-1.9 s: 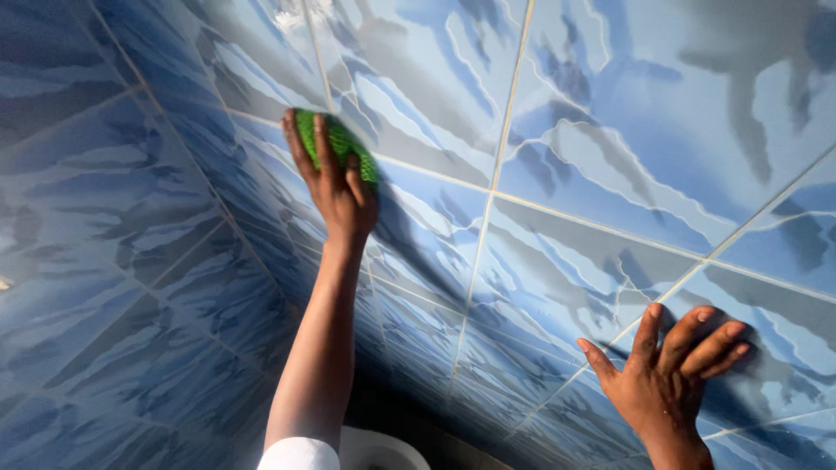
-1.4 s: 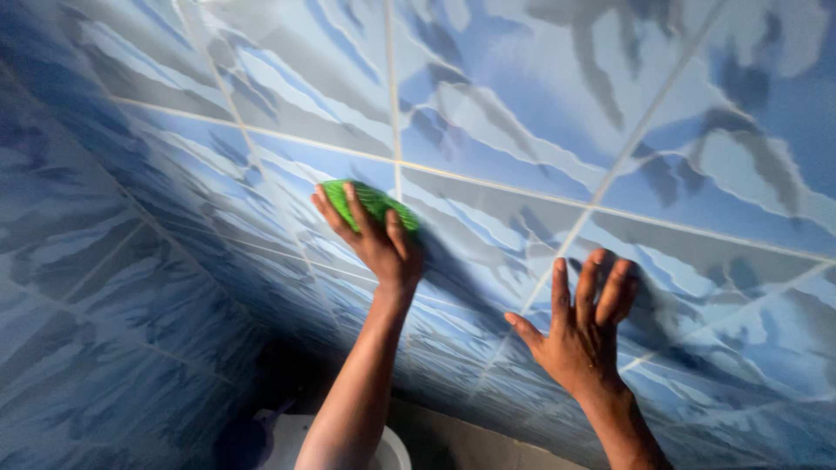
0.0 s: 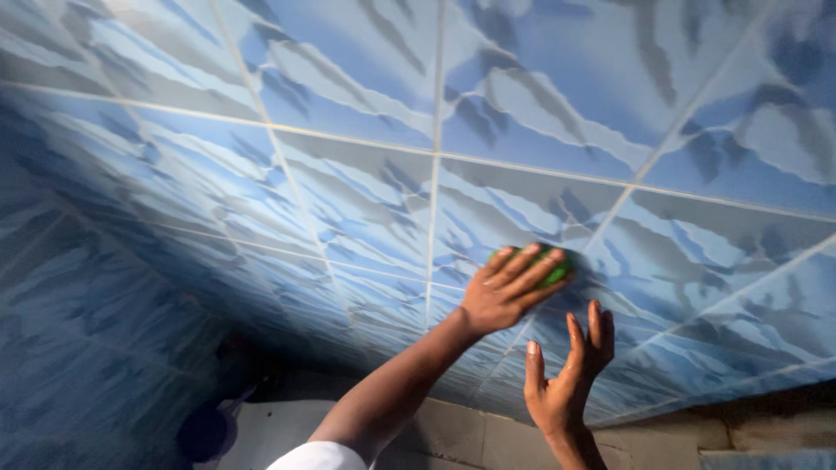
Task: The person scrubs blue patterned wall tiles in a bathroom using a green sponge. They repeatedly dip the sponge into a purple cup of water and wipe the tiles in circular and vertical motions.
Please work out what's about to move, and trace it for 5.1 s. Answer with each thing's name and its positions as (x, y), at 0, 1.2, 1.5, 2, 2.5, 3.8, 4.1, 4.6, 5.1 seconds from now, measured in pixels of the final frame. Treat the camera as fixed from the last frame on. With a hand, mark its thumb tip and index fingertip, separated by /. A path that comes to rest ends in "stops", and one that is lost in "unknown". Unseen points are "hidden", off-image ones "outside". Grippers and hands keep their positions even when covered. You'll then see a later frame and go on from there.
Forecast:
green mesh sponge: (536, 266) (11, 62) outside outside outside outside outside (141, 80) (523, 84)
left hand: (536, 288)/(568, 273) (31, 75)/outside outside outside outside (366, 32)/outside (93, 2)/outside (167, 83)/(96, 38) (582, 116)/(564, 45)
right hand: (534, 345)/(573, 318) (406, 257)/(435, 215) (398, 250)/(435, 212) (408, 257)/(440, 212) (445, 309)/(472, 256) (443, 279)/(470, 239) (433, 279)/(470, 235) (433, 285)/(472, 238) (451, 295)/(474, 243)

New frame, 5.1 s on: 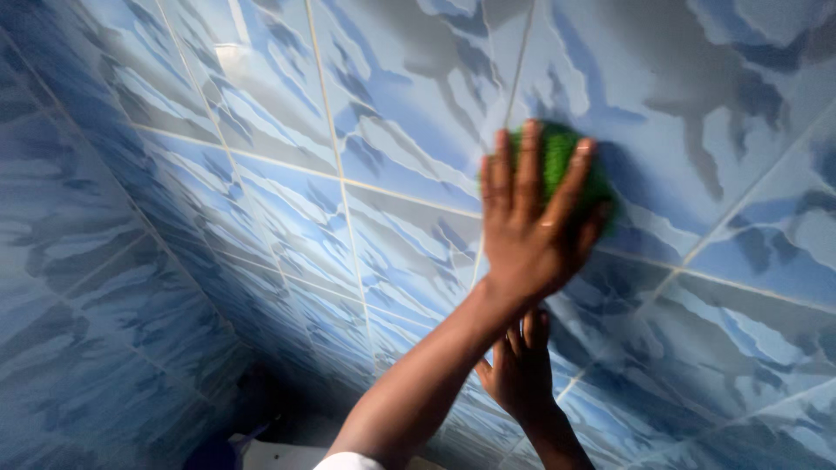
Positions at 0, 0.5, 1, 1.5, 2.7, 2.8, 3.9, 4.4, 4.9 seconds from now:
green mesh sponge: (549, 172) (773, 266) (517, 235) (244, 162) (573, 315) (624, 327) (483, 420) (428, 402) (393, 394)
left hand: (602, 205)/(586, 146) (806, 339)/outside (533, 257)/(554, 229) (257, 173)/(235, 135) (607, 341)/(603, 301) (666, 363)/(672, 323) (452, 398)/(473, 377) (412, 384)/(435, 387) (378, 362)/(398, 352)
right hand: (467, 351)/(495, 304) (491, 374)/(514, 330) (481, 364)/(502, 326) (442, 336)/(485, 292) (480, 442)/(504, 388) (497, 455)/(524, 404) (479, 423)/(494, 408) (448, 401)/(449, 387) (392, 364)/(395, 358)

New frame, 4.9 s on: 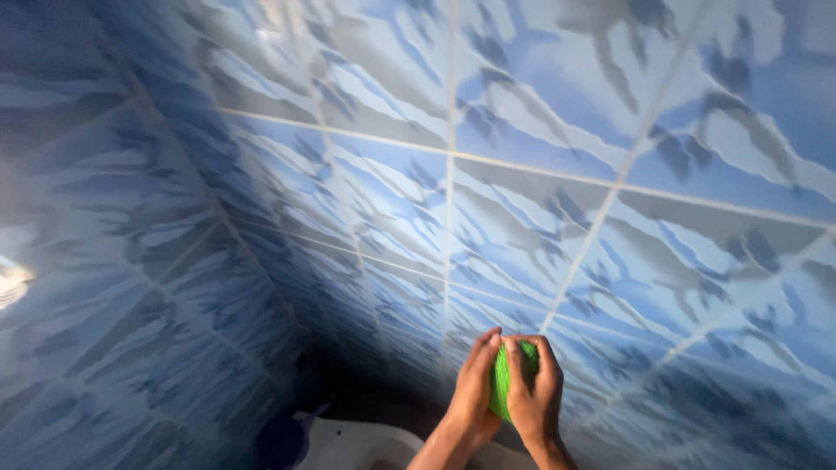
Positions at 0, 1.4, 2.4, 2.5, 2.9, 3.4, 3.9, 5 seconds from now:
green mesh sponge: (511, 376) outside outside outside outside (442, 68) (270, 110) outside
left hand: (494, 344)/(508, 335) outside unknown
right hand: (511, 345)/(511, 340) (595, 290)/(660, 253) (603, 305)/(636, 261) (610, 300)/(642, 257) (629, 296)/(650, 260) (611, 302)/(643, 263) (600, 303)/(637, 271) (608, 364)/(614, 326)

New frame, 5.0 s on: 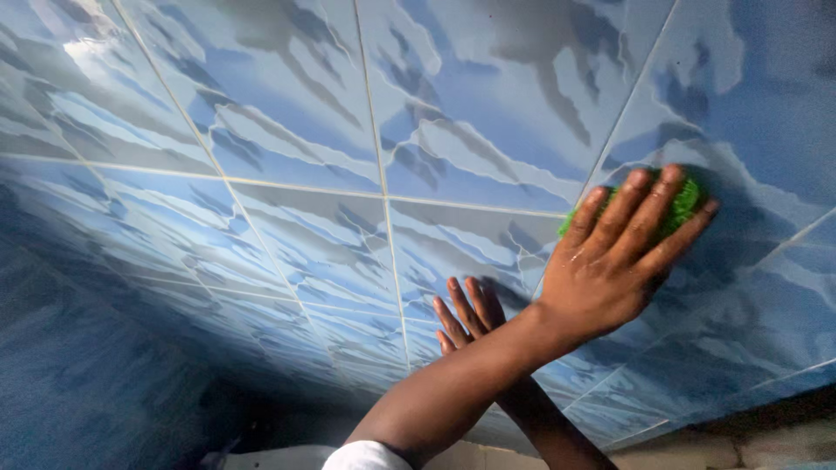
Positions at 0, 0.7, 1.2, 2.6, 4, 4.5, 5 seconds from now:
green mesh sponge: (640, 209) (365, 216) (90, 205) (587, 290) (194, 297) (276, 339) (270, 313)
left hand: (655, 240)/(713, 202) (376, 239)/(382, 204) (120, 211)/(68, 188) (605, 317)/(622, 287) (176, 302)/(168, 285) (243, 336)/(274, 298) (240, 316)/(268, 289)
right hand: (441, 334)/(437, 298) (515, 322)/(528, 290) (477, 322)/(515, 278) (557, 354)/(610, 313) (386, 390)/(393, 350) (268, 353)/(280, 327) (277, 319)/(303, 264)

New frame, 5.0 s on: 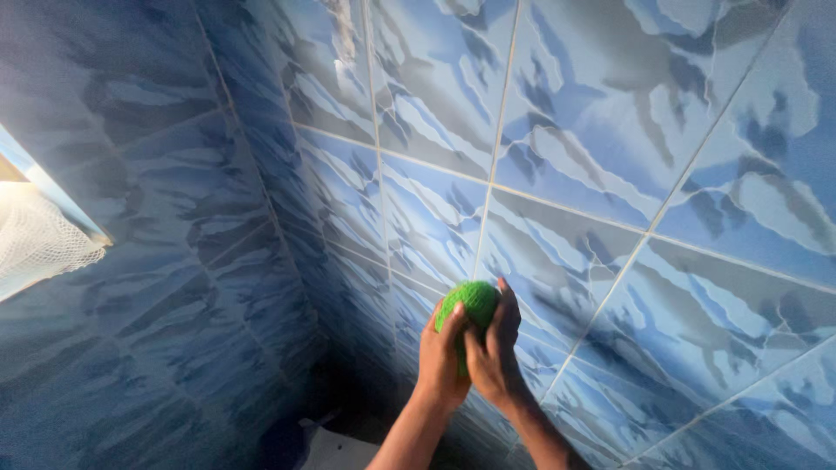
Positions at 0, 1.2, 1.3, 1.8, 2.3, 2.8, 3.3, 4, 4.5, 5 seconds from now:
green mesh sponge: (469, 313) outside outside outside outside outside (583, 76) (333, 98) (638, 138) outside
left hand: (455, 307)/(475, 292) outside (526, 3)/outside outside outside outside (582, 119)/(609, 63) (358, 103)/(325, 76) (681, 177)/(664, 116) outside
right hand: (467, 321)/(504, 281) (615, 264)/(664, 216) (617, 261)/(668, 214) (629, 282)/(656, 232) (656, 340)/(687, 294) (650, 348)/(670, 303) (620, 293)/(659, 256) (605, 287)/(650, 250) (630, 293)/(667, 254) (687, 348)/(712, 314)

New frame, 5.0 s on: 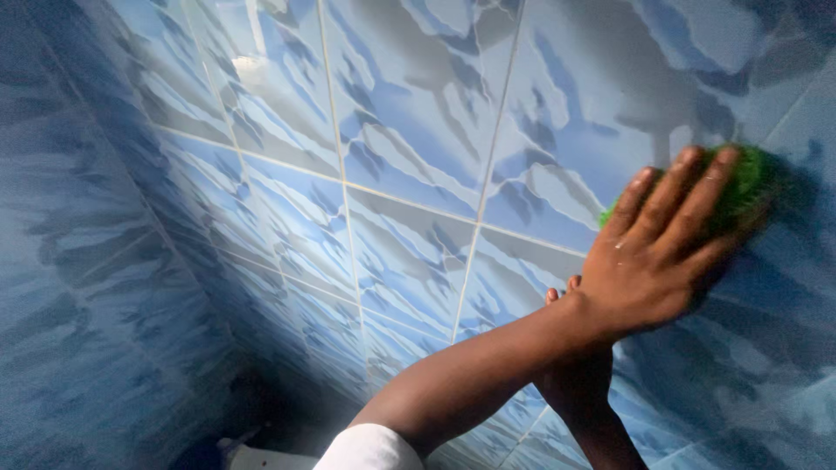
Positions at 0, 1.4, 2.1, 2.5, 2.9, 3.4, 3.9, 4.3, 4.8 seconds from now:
green mesh sponge: (699, 196) (242, 146) (173, 156) (289, 198) (499, 253) (728, 366) (494, 446) (455, 416) (405, 410)
left hand: (737, 247)/(775, 195) (267, 169)/(251, 134) (200, 170)/(174, 141) (317, 215)/(296, 182) (525, 283)/(518, 244) (736, 412)/(773, 384) (483, 431)/(502, 403) (438, 399)/(450, 379) (401, 380)/(426, 369)
right hand: (530, 326)/(547, 292) (470, 296)/(484, 262) (477, 292)/(497, 266) (455, 291)/(471, 261) (510, 346)/(533, 310) (632, 437)/(665, 408) outside/(553, 452) (445, 424)/(453, 407) (398, 437)/(414, 394)

